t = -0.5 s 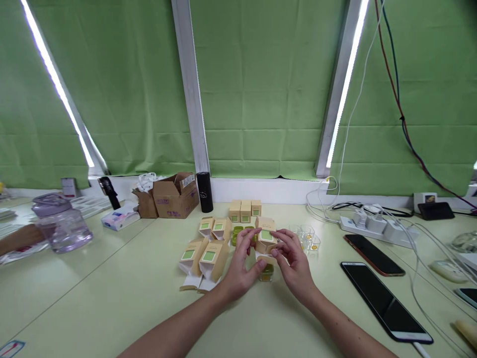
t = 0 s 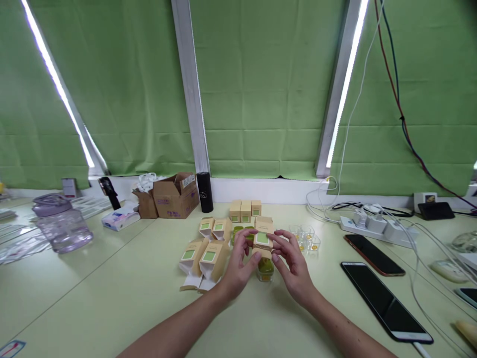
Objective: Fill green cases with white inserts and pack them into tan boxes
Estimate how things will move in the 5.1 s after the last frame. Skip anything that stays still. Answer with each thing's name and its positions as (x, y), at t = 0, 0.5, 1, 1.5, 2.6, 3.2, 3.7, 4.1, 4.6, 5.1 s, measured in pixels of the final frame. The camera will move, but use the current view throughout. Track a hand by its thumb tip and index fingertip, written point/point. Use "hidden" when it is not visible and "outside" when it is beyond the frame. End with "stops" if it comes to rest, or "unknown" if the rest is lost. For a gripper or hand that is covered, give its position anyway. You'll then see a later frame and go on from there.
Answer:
tan box with green label: (263, 238) (262, 237) (262, 237) (264, 236) (263, 236) (263, 235) (263, 230) (263, 226) (248, 235) (249, 237)
right hand: (275, 253)/(269, 236) (273, 256)/(268, 238) (271, 257)/(267, 238) (271, 254)/(269, 237) (273, 252)/(267, 239) (273, 252)/(267, 240) (272, 252)/(266, 238) (270, 258)/(263, 241) (268, 272)/(256, 259) (273, 268)/(269, 256)

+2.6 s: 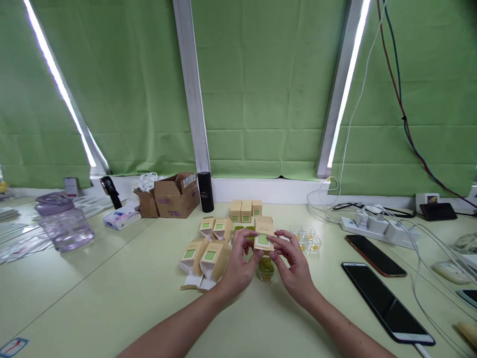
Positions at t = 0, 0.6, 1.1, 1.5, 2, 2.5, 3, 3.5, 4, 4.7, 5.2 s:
tan box with green label: (263, 236) (263, 235) (263, 230) (264, 226) (249, 235) (250, 237) (262, 256) (263, 257) (263, 258) (263, 260) (267, 266)
clear case with green lid: (265, 270) (265, 270) (265, 270) (265, 270) (265, 270) (269, 261) (278, 255) (279, 255) (278, 254) (283, 239) (271, 242)
left hand: (263, 249)/(257, 236) (262, 249)/(257, 237) (260, 249)/(257, 233) (260, 250)/(256, 227) (252, 239)/(243, 227) (252, 239)/(243, 228) (261, 261)/(256, 240) (257, 248)/(258, 247) (253, 245)/(255, 236) (251, 255)/(256, 237) (255, 258)/(259, 239)
right hand: (274, 252)/(268, 238) (273, 251)/(267, 240) (272, 252)/(266, 238) (271, 257)/(263, 241) (268, 272)/(256, 259) (273, 268)/(269, 256) (280, 260)/(276, 250) (280, 261)/(276, 249) (281, 261)/(276, 249) (287, 244)/(284, 232) (277, 250)/(273, 232)

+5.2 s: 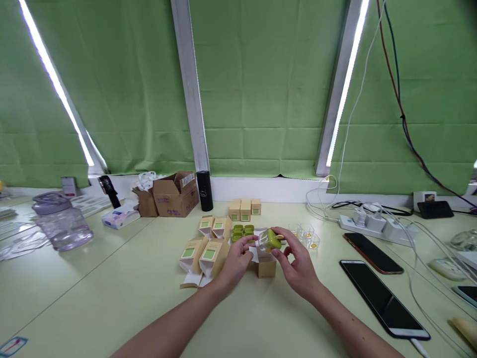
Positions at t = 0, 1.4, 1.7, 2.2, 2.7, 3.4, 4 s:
clear case with green lid: (270, 241) (267, 254) (265, 255) stops
left hand: (254, 256)/(258, 238) (253, 256)/(259, 239) (254, 256)/(259, 238) (254, 256)/(259, 238) (253, 256)/(259, 238) (255, 246)/(259, 239) (266, 250)/(260, 241)
right hand: (276, 248)/(272, 231) (273, 260)/(268, 251) (273, 250)/(268, 253) (269, 250)/(267, 255) (274, 246)/(269, 248) (280, 245)/(276, 240) (279, 246)/(277, 239)

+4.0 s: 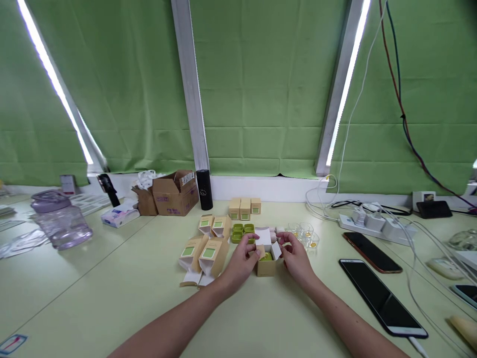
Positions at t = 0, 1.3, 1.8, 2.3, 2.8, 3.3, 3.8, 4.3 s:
right hand: (278, 245)/(276, 238) (269, 247)/(272, 239) (269, 250)/(271, 239) (270, 251)/(270, 240) (274, 249)/(272, 242) (271, 257)/(270, 255) (274, 258)/(272, 260) (274, 260)/(273, 264)

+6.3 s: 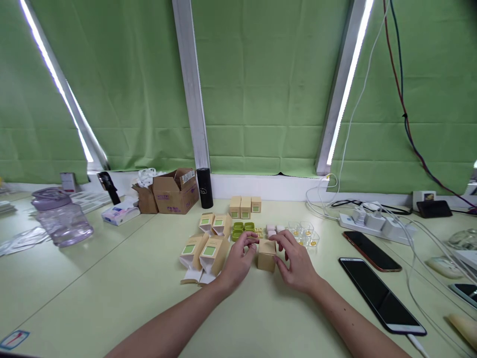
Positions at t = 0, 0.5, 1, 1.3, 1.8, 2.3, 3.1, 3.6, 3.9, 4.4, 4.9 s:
tan box with green label: (267, 256) (266, 252) (281, 252) (283, 254) (269, 208) (263, 210) (258, 207) stops
left hand: (258, 244)/(257, 238) (252, 244)/(253, 239) (266, 261)/(274, 234) (267, 260)/(280, 244) (261, 211)/(268, 199) (258, 217)/(263, 208) (265, 227)/(266, 215) (266, 225)/(265, 212) (263, 223)/(264, 214) (238, 232)/(244, 233) (243, 244)/(248, 242)
right hand: (278, 258)/(270, 243) (282, 255)/(277, 249) (284, 258)/(280, 258) stops

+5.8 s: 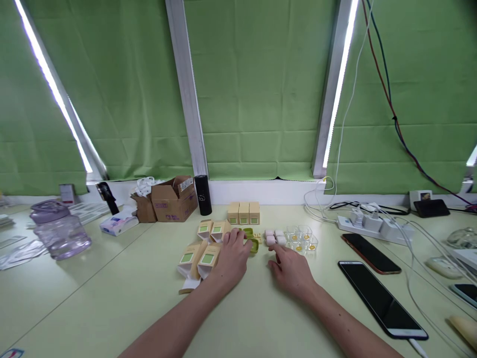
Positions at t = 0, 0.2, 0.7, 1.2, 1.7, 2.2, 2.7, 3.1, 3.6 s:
green case lid: (252, 246) (256, 245) (264, 246) (266, 245) (266, 245) (266, 244) (265, 248) stops
left hand: (238, 253)/(250, 251) (246, 252)/(255, 252) (257, 256)/(264, 248) (257, 255)/(262, 241) (256, 254)/(262, 243) (258, 249)/(259, 239) (257, 243)/(259, 246) (254, 250)/(260, 236) (255, 256)/(272, 248)
right hand: (275, 262)/(270, 252) (274, 258)/(269, 245) (272, 255)/(269, 237) (273, 256)/(274, 237) (275, 257)/(273, 243) (274, 256)/(274, 239) (271, 257)/(267, 239) (269, 257)/(269, 240) (267, 258)/(265, 243)

